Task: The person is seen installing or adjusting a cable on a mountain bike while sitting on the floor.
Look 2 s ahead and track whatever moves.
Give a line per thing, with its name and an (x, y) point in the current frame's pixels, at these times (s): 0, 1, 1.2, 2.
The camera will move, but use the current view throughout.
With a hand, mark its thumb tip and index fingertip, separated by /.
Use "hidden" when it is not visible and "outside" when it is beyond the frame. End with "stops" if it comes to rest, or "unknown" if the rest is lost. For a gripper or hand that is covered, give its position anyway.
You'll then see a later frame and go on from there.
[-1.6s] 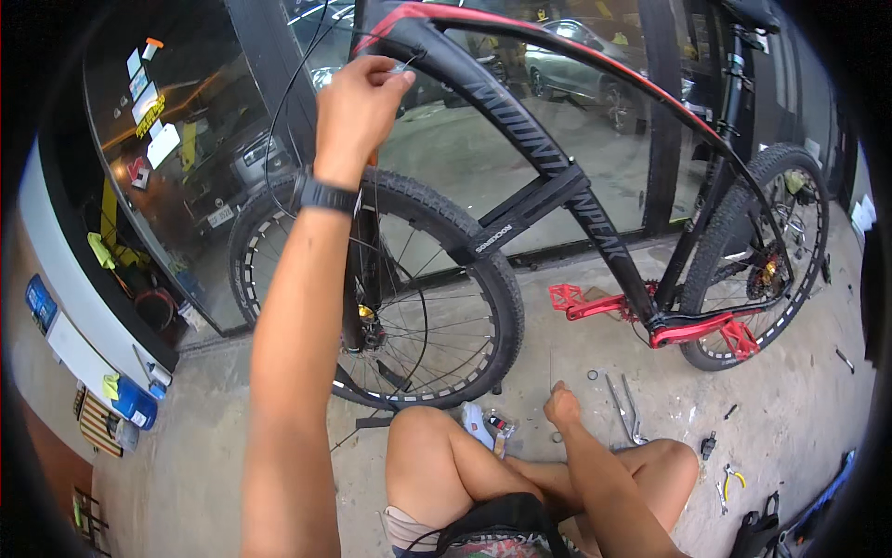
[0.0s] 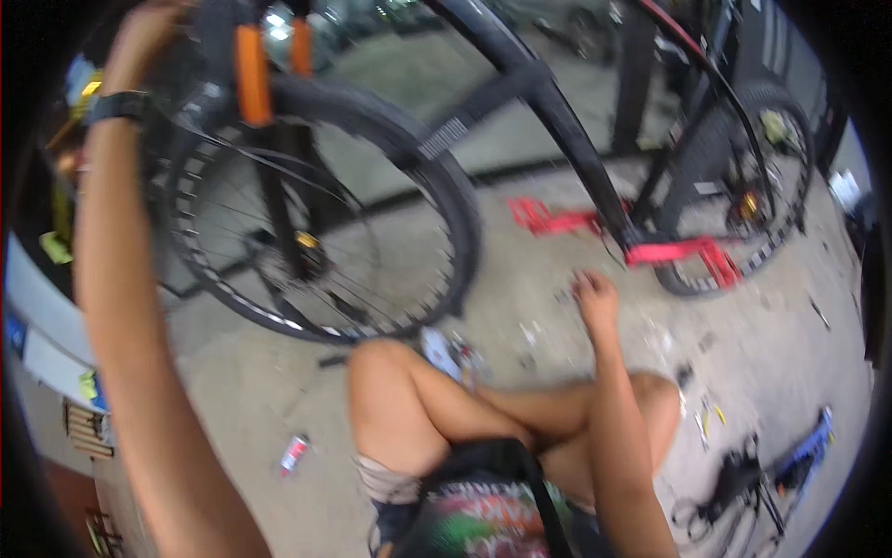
thin metal bike cable: hidden outside outside (192, 15)
left hand: (230, 2)/outside (169, 8)/(168, 9) (142, 40)/(141, 43) (106, 117)/(109, 114)
right hand: (599, 277)/(597, 276) (590, 275)/(586, 272) (597, 276)/(593, 274) (652, 275)/(637, 274)

